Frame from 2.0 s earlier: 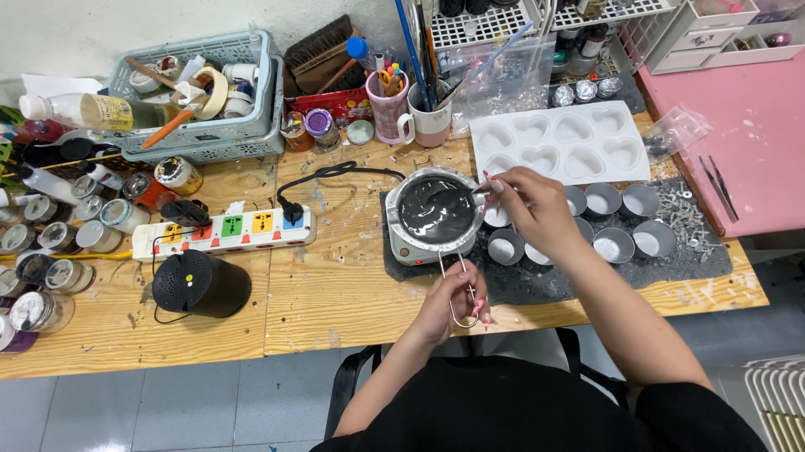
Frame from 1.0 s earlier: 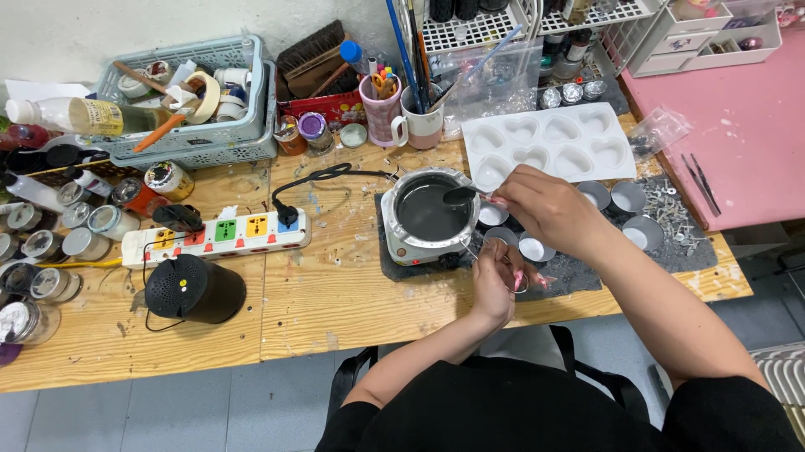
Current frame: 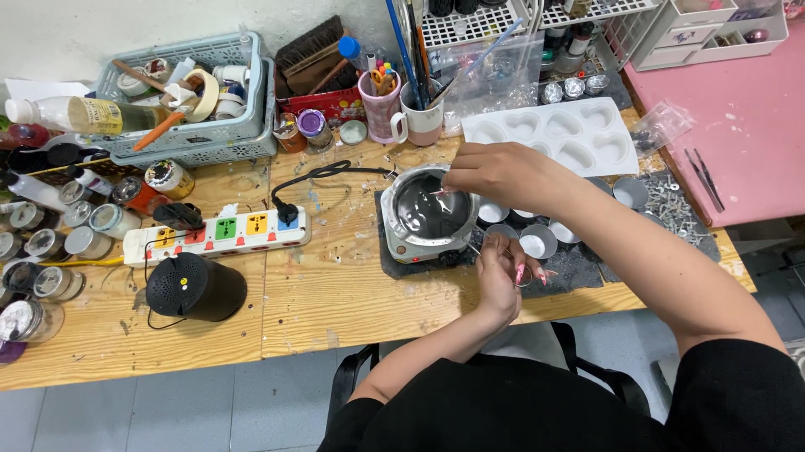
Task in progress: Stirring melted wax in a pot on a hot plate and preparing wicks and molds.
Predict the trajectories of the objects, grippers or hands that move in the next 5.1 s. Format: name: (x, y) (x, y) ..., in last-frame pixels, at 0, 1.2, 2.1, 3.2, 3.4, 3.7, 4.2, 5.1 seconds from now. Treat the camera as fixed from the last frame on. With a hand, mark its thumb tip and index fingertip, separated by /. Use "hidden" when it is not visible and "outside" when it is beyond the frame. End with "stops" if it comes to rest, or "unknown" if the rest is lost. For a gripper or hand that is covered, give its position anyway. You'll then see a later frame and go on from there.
metal spoon: (440, 193) (447, 185) hidden (413, 199) (431, 195) (445, 186) (472, 198) (463, 176)
left hand: (490, 235)/(504, 251) (489, 235)/(521, 245) (482, 241)/(493, 262) (469, 251)/(472, 271) (461, 254)/(462, 275) (453, 257)/(452, 278) (426, 257)/(439, 271) (380, 233)/(370, 211)
right hand: (469, 193)/(450, 185) (442, 151)/(455, 155) (453, 152)/(470, 157) (406, 192)/(414, 186) (432, 180)/(443, 181) (454, 180)/(456, 170) (481, 187)/(484, 188) (471, 158)/(478, 162)

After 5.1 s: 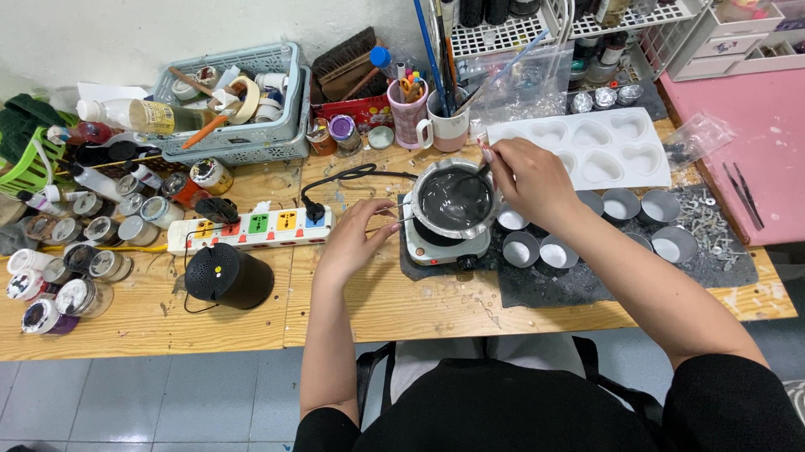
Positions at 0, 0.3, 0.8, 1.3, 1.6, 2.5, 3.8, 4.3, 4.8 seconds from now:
metal spoon: (481, 173) (479, 178) (452, 181) (468, 170) (443, 184) (482, 169) (445, 166) (482, 171) (489, 186)
left hand: (399, 227)/(391, 205) (393, 212)/(390, 190) (395, 204)/(396, 182) (395, 204)/(396, 184) (394, 206)/(396, 183) (389, 218)/(393, 191) (409, 245)/(408, 219) (413, 251)/(407, 222) (431, 265)/(437, 257)
right hand: (488, 155)/(496, 160) (489, 165)/(485, 174) (449, 171)/(446, 166) (460, 160)/(466, 155) (444, 183)/(444, 179) (498, 169)/(494, 160) (440, 156)/(449, 153) (484, 161)/(495, 159) (503, 163)/(500, 168)

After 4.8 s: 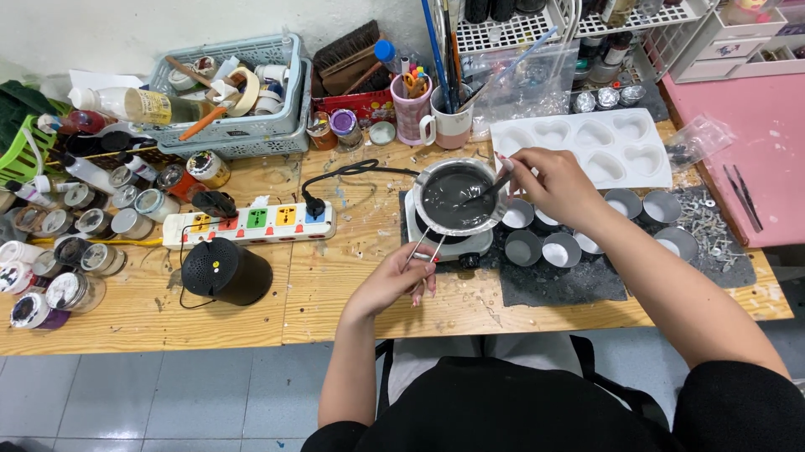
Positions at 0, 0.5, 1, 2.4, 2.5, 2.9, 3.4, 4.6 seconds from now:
metal spoon: (493, 188) (490, 192) (488, 197) (499, 208) (499, 211) (492, 214) (472, 226) (476, 229)
left hand: (431, 267)/(438, 259) (456, 285)/(464, 278) (477, 261)/(490, 270) (486, 263)/(489, 281) (485, 264)/(489, 282) (477, 265)/(480, 280) (472, 265)/(478, 278) (469, 263)/(473, 278)
right hand: (508, 166)/(504, 171) (511, 174)/(504, 178) (514, 179)/(502, 186) (515, 218)/(512, 208) (514, 213)/(508, 208) (510, 220)/(505, 209) (488, 241)/(481, 227) (496, 235)/(489, 223)

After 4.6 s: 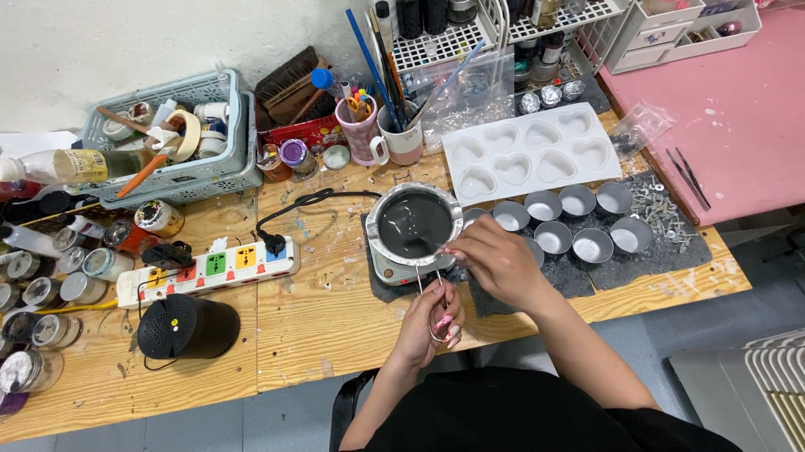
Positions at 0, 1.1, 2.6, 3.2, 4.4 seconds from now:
metal spoon: (438, 254) (437, 243) (429, 232) (429, 238) (447, 244)
right hand: (459, 257)/(449, 247) (454, 249)/(448, 241) (448, 236)/(442, 228) (451, 237)/(445, 230) (461, 241)/(457, 236)

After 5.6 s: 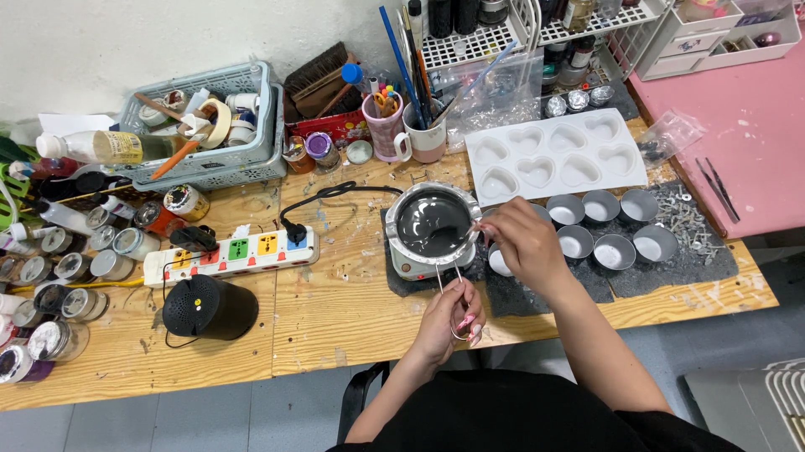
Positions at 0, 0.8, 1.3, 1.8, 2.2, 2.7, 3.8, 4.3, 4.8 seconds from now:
metal spoon: (469, 231) (451, 225) (457, 221) (469, 217) (483, 216) (476, 209) (478, 220) (472, 192) (480, 220)
right hand: (485, 228)/(481, 224) (465, 235)/(461, 226) (470, 229)/(465, 220) (490, 214)/(484, 209) (494, 204)/(483, 213) (529, 185)/(510, 196) (499, 199)/(490, 208) (523, 190)/(510, 190) (496, 205)/(485, 211)

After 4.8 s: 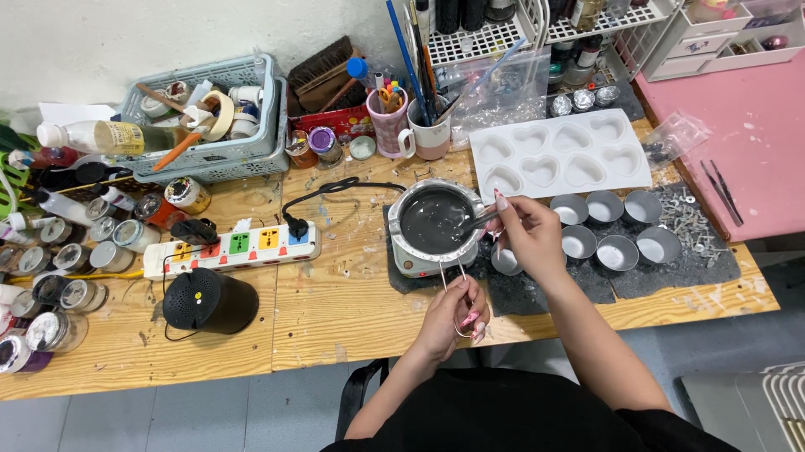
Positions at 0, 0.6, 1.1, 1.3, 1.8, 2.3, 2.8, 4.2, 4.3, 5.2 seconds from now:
metal spoon: (484, 217) (470, 207) (473, 227) (465, 217) (469, 220) (472, 225) (469, 228) (458, 221) (461, 224) (465, 220)
left hand: (464, 278)/(470, 297) (464, 280)/(470, 297) (463, 278)/(469, 297) (463, 278)/(469, 297) (463, 279)/(470, 296) (463, 278)/(468, 296) (463, 279)/(469, 296) (468, 298)/(487, 298) (441, 293)/(484, 303) (470, 273)/(455, 291)
right hand: (501, 203)/(489, 209) (486, 213)/(478, 205) (487, 230)/(485, 222) (479, 225)/(476, 216) (486, 223)/(486, 215) (488, 224)/(488, 218) (487, 224)/(483, 219) (478, 232)/(476, 222) (481, 231)/(478, 223) (483, 229)/(483, 219)

